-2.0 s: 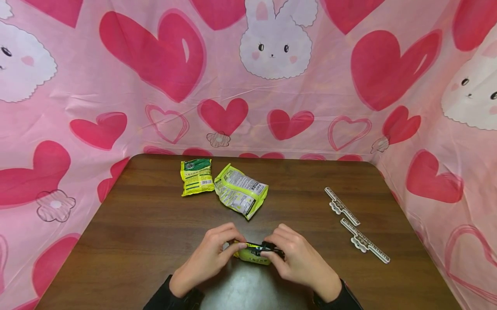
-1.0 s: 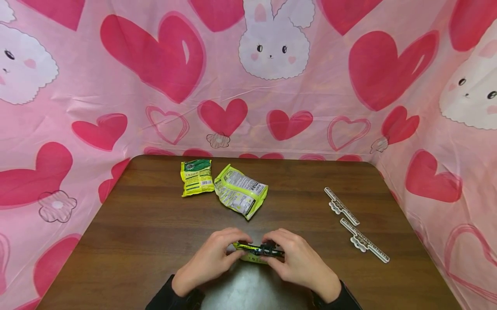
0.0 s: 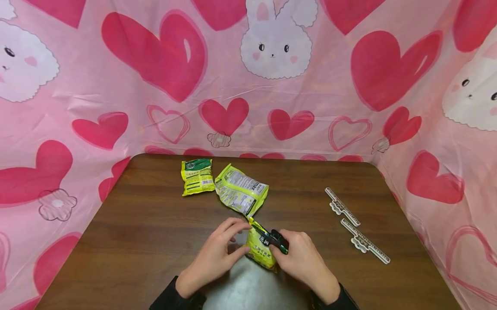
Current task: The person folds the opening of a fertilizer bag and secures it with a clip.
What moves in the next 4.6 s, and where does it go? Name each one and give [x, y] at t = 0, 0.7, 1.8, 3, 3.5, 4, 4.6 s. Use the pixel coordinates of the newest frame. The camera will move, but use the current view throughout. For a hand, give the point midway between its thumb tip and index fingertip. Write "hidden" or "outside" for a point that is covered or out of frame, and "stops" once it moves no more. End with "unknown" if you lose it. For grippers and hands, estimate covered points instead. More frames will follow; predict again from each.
small yellow-green fertilizer bag with black clip: [263, 246] [265, 252] [257, 241] [287, 227] [286, 225] [287, 220] [292, 204]
left hand: [249, 241] [267, 269] [242, 242] [241, 279] stops
right hand: [271, 249] [262, 249] [268, 237] [300, 218] [282, 233] [282, 233] [291, 214]

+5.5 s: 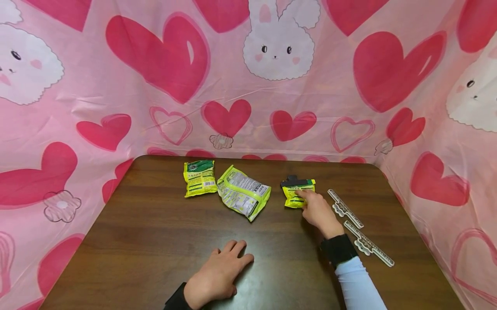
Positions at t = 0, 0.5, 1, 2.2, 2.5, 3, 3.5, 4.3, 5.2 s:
small yellow fertilizer bag with green top: [200, 178] [200, 178] [200, 178] [200, 178] [200, 178] [200, 179] [199, 180] [198, 189] [199, 190]
left hand: [241, 279] [241, 279] [242, 281] [195, 210] [187, 207] [185, 193] [186, 199] [187, 202] [177, 193]
right hand: [297, 201] [299, 198] [296, 201] [287, 232] stops

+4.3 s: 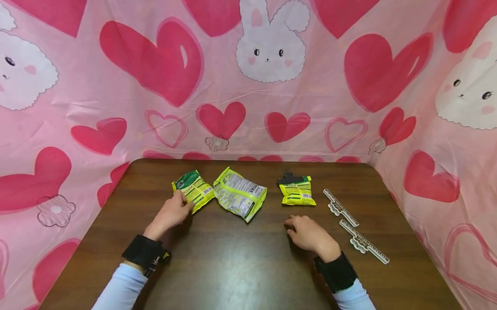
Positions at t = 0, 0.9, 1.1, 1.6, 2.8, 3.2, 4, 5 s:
small yellow fertilizer bag with green top: [194, 190] [196, 192] [198, 194] [202, 196] [201, 200] [203, 205] [212, 220] [238, 234]
left hand: [184, 205] [173, 196] [176, 199] [181, 204] [184, 215] [194, 222] [217, 231] [239, 237]
right hand: [284, 232] [284, 232] [284, 232] [284, 232] [283, 232] [277, 231] [249, 232] [239, 239]

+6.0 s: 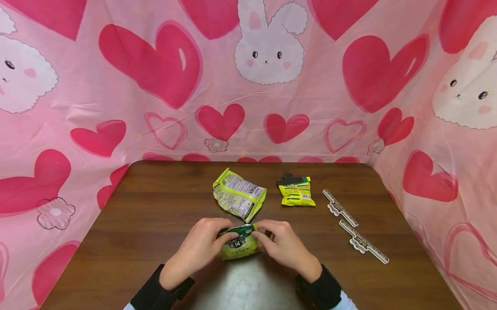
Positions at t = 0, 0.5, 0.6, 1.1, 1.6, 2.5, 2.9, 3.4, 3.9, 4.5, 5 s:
left hand: [233, 239] [239, 238] [241, 237] [242, 234] [242, 229] [238, 235] [233, 242] [227, 231] [239, 238] [243, 240] [241, 243]

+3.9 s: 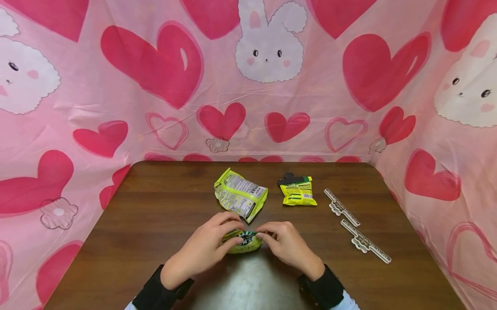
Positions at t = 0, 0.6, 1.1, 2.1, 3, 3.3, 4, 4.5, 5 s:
right hand: [251, 237] [247, 239] [245, 243] [245, 242] [252, 240] [252, 240] [269, 240] [298, 226] [325, 226]

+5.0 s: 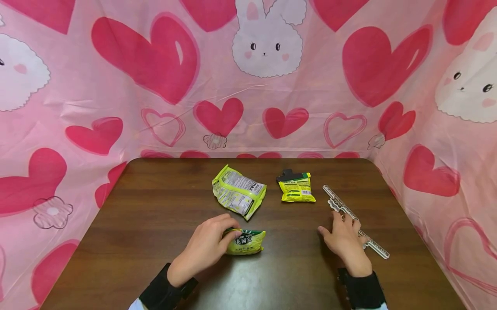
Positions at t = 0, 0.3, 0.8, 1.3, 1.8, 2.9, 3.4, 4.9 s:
white ruler clip: [363, 237] [363, 237] [355, 234] [336, 238] [321, 233] [285, 224] [280, 229] [273, 239]
right hand: [324, 223] [326, 224] [335, 235] [325, 240] [314, 231] [283, 228] [279, 232] [270, 240]

